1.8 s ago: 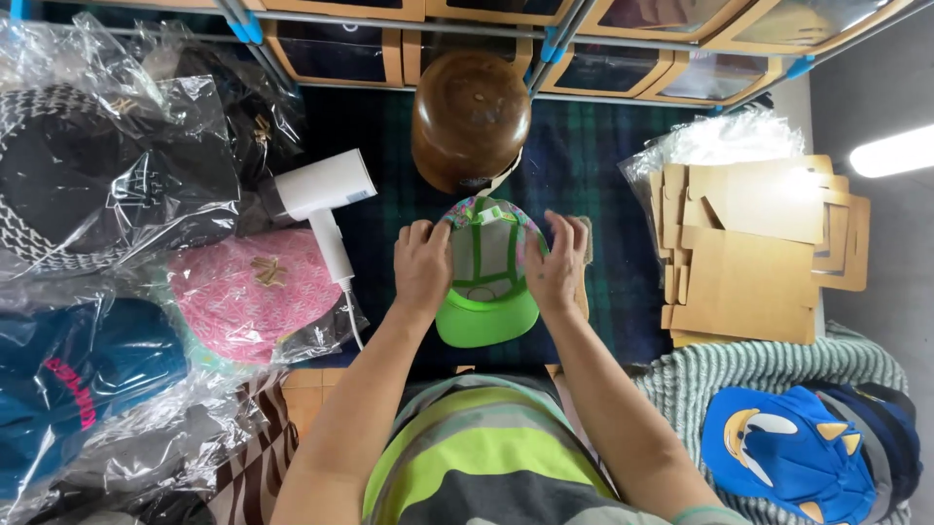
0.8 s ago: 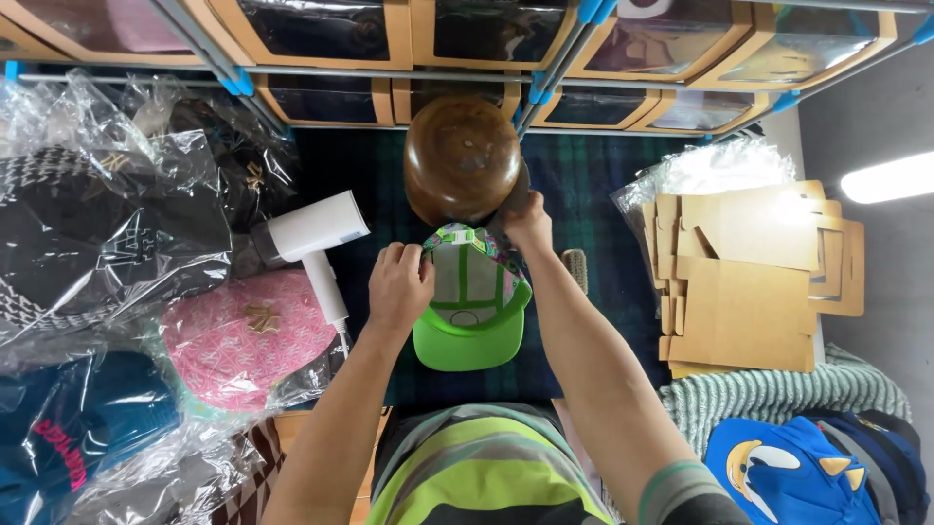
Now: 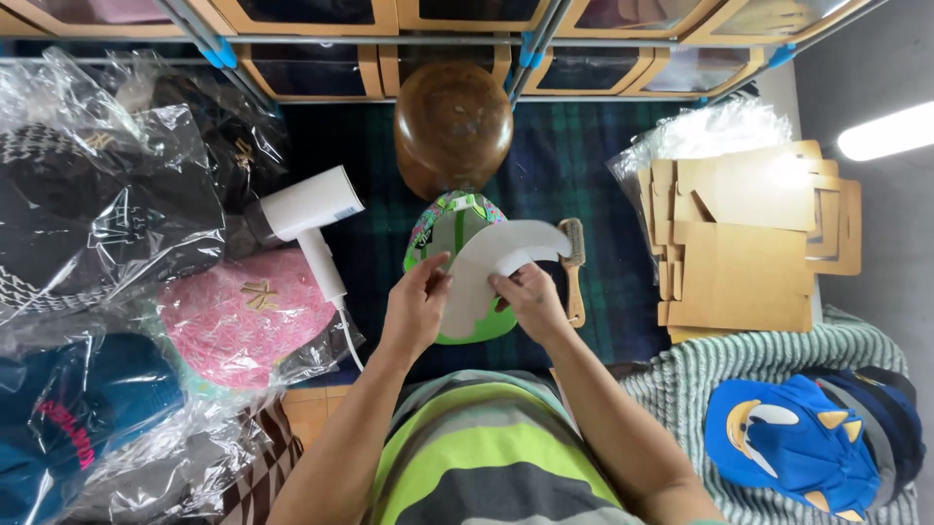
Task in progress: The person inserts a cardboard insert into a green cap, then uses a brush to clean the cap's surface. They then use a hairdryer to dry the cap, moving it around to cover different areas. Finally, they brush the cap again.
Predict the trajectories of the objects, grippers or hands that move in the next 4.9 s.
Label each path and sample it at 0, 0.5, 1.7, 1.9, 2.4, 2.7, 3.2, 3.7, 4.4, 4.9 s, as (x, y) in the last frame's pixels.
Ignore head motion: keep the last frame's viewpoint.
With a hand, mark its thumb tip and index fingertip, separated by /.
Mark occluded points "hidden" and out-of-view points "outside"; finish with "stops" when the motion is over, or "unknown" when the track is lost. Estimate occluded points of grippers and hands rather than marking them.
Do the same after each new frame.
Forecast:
green cap with multicolored crown: (450, 255) (463, 274) (469, 270) (469, 270) (470, 271) (469, 273) (469, 265) (469, 274) stops
curved cardboard insert: (489, 262) (457, 268) (472, 252) (470, 252) (473, 254) (468, 259) (483, 259) (474, 264) (482, 262) (484, 267)
left hand: (447, 279)/(446, 257) (410, 271)/(415, 264) (431, 245)/(430, 243) (423, 247)/(425, 241) (430, 246)/(436, 244) (419, 242)/(430, 243) (451, 261)/(451, 260) (431, 258)/(432, 261) (446, 251)/(446, 252) (444, 253)/(454, 243)
right hand: (493, 276)/(494, 275) (484, 254)/(469, 240) (506, 290)/(494, 284) (503, 285)/(500, 288) (501, 285)/(501, 287) (502, 286)/(502, 287) (455, 310)/(474, 307) (450, 311)/(449, 299) (426, 299)/(435, 294) (425, 305)/(424, 299)

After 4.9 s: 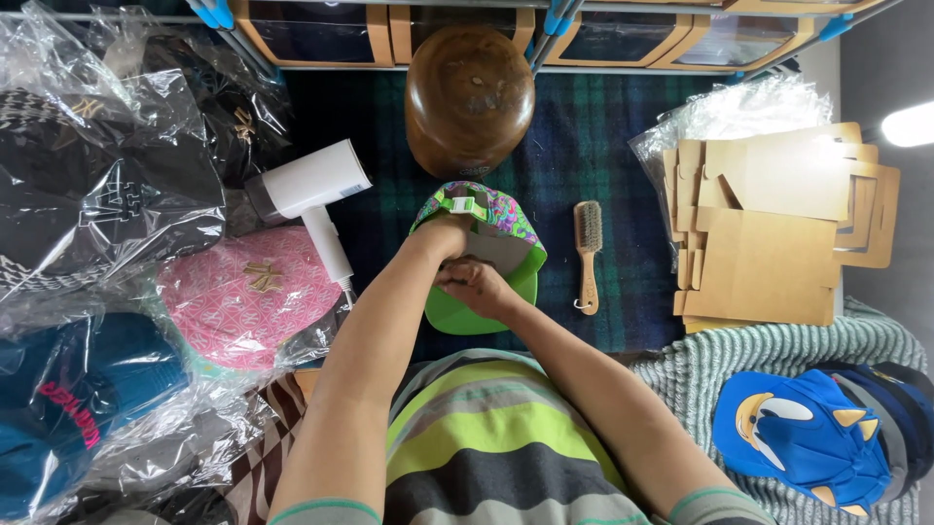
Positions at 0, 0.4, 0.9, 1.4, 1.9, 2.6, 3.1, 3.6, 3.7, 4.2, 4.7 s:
curved cardboard insert: (498, 249) (490, 252) (489, 255) (510, 248) (497, 257) (477, 256) (476, 262) (478, 261) (480, 263) (481, 267) (459, 263)
left hand: (456, 234)/(466, 223) (459, 246)/(458, 240) (463, 264)/(457, 259) (493, 253)/(492, 250) (483, 248)/(482, 251) (451, 251)/(452, 255) (464, 281)/(450, 278) (453, 257)/(449, 262) (453, 253)/(454, 262) (448, 257)/(444, 272) (422, 246)/(414, 233)
right hand: (435, 288)/(434, 281) (472, 300)/(463, 272) (519, 290)/(514, 280) (507, 297)/(506, 284) (500, 295)/(512, 280) (485, 285)/(485, 279) (492, 285)/(487, 274) (491, 279)/(498, 255) (493, 281)/(501, 257) (499, 277)/(507, 251) (479, 266)/(474, 253)

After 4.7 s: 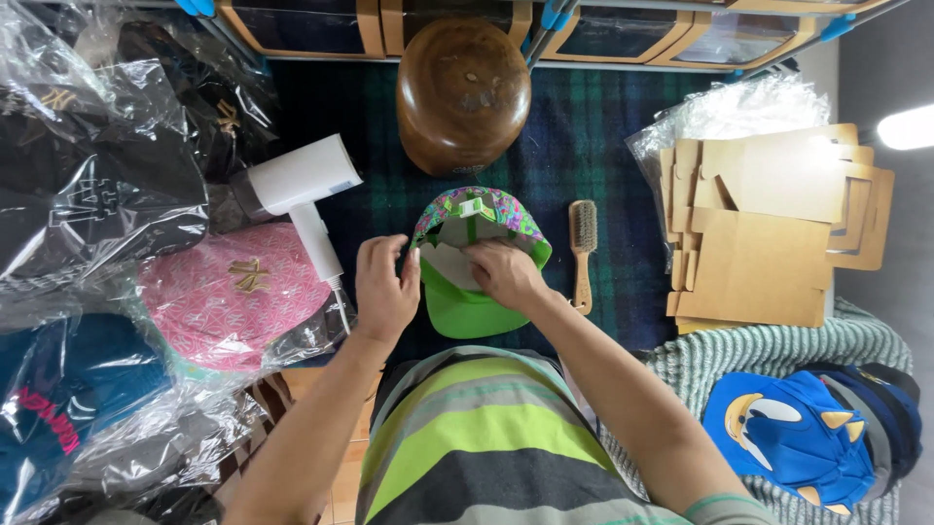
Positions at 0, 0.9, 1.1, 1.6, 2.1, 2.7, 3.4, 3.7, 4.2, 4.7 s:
green cap with multicolored crown: (479, 262) (482, 263) (483, 264) (485, 260) (474, 261) (479, 252) (510, 284) (472, 181) (460, 119) (472, 218)
curved cardboard insert: (451, 265) (471, 270) (473, 271) (455, 271) (465, 270) (473, 265) hidden hidden hidden hidden
left hand: (412, 251)/(404, 238) (419, 264)/(413, 245) (424, 265)/(418, 252) (427, 250)/(420, 230) (415, 259)/(406, 241) (445, 275)/(439, 264) (430, 234)/(467, 215) (407, 143)/(406, 104) (404, 54)/(415, 50) (399, 163)/(423, 154)
right hand: (471, 269)/(466, 256) (507, 260)/(506, 252) (504, 257)/(510, 255) (435, 251)/(426, 244) (496, 262)/(491, 255) (502, 247)/(501, 255) (537, 276)/(512, 232) (540, 146)/(541, 94) (531, 28)/(521, 37) (538, 144)/(516, 150)

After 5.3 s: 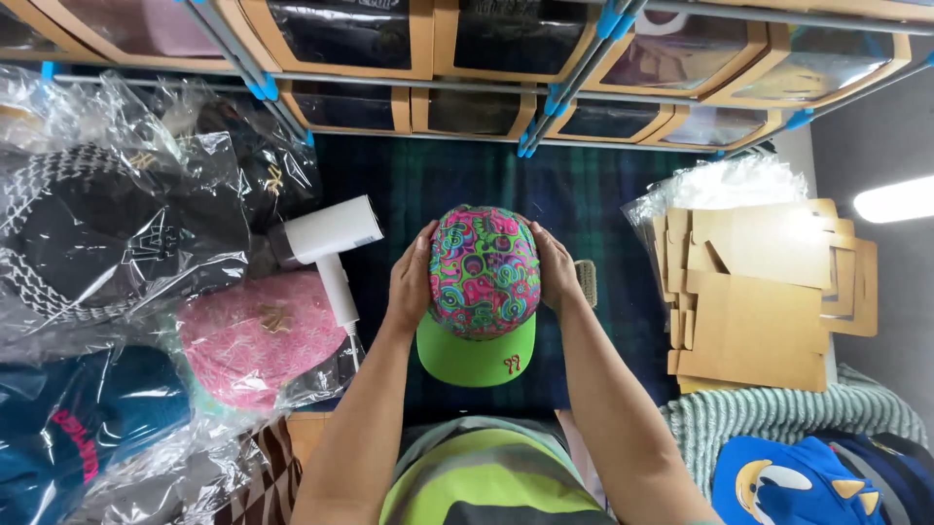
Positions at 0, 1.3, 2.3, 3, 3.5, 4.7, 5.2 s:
wooden brush: (587, 286) (587, 286) (599, 291) (504, 254) (551, 302) (546, 301) (547, 244)
left hand: (430, 243)/(445, 224) (452, 229)/(449, 215) (444, 345)/(435, 335) (445, 343)/(429, 330) (433, 349)/(421, 334) (434, 342)/(414, 334) (436, 342)/(412, 330)
right hand: (528, 225)/(512, 217) (510, 233)/(497, 218) (591, 319)/(602, 315) (532, 287)/(519, 269) (550, 329)/(547, 311) (552, 341)/(551, 316) (556, 254)/(544, 255)

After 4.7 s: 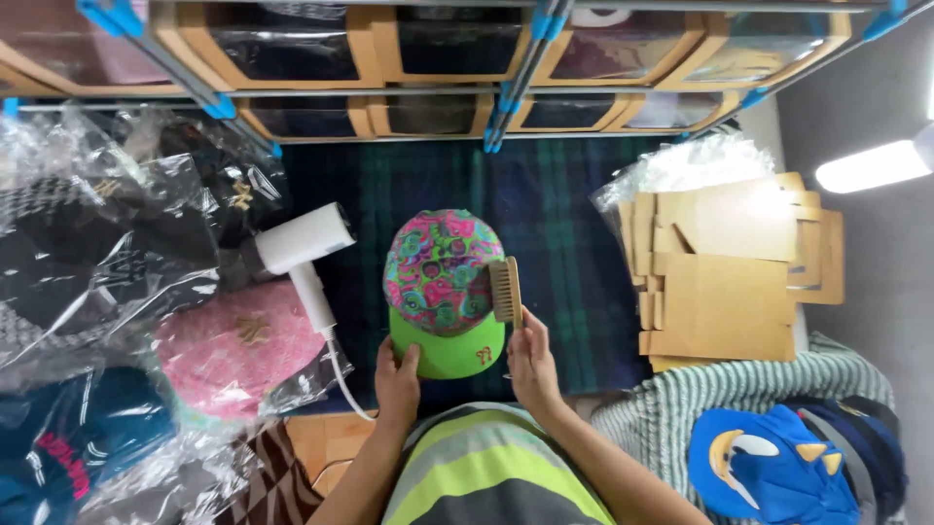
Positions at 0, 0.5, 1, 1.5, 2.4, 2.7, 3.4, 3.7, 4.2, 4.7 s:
green cap with multicolored crown: (445, 293) (446, 289) (439, 298) (438, 296) (439, 293) (428, 281) (440, 296) stops
wooden brush: (509, 299) (510, 242) (444, 296) (464, 280) (462, 270) (521, 253) (366, 232) (378, 232) (370, 303) (449, 277)
left hand: (412, 342)/(394, 335) (413, 342)/(391, 332) (408, 365)/(377, 346) (411, 357)/(406, 348) (442, 294)/(448, 256) (503, 254)/(495, 259) (353, 260)/(359, 236) (377, 245)/(373, 245) (378, 323)/(367, 301) (444, 295)/(438, 259)
right hand: (522, 335)/(521, 310) (524, 250)/(515, 251) (460, 339)/(467, 314) (481, 323)/(486, 304) (469, 318)/(466, 309) (446, 324)/(453, 332) (484, 238)/(477, 220) (491, 220)/(475, 211) (479, 227)/(468, 215) (494, 248)/(486, 225)

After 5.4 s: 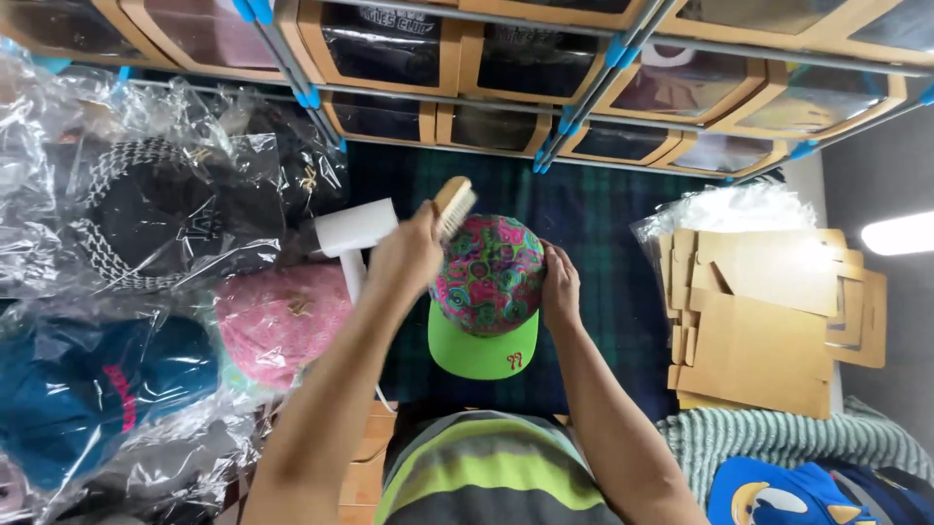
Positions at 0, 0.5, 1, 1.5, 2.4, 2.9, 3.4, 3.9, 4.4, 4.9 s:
wooden brush: (450, 210) (435, 325) (542, 276) (509, 311) (466, 360) (540, 350) (577, 301) (586, 333) hidden hidden
white hairdryer: (355, 233) (355, 233) (355, 233) (355, 233) (355, 233) (355, 233) (355, 233) (359, 230) (390, 228) (508, 234)
left hand: (435, 237)/(430, 218) (452, 352)/(437, 345) (447, 345)/(441, 336) (449, 343)/(444, 334) (401, 342)/(443, 346) (433, 340)/(443, 340) (411, 335)/(405, 327) (378, 258)/(362, 259) (395, 275)/(369, 261) (463, 277)/(453, 242)
right hand: (546, 249)/(533, 239) (449, 387)/(449, 348) (549, 310)/(558, 306) (520, 344)/(525, 335) (492, 383)/(500, 373) (558, 363)/(567, 354) (581, 331)/(587, 313) (516, 280)/(522, 261) (493, 283)/(502, 237) (484, 297)/(511, 231)

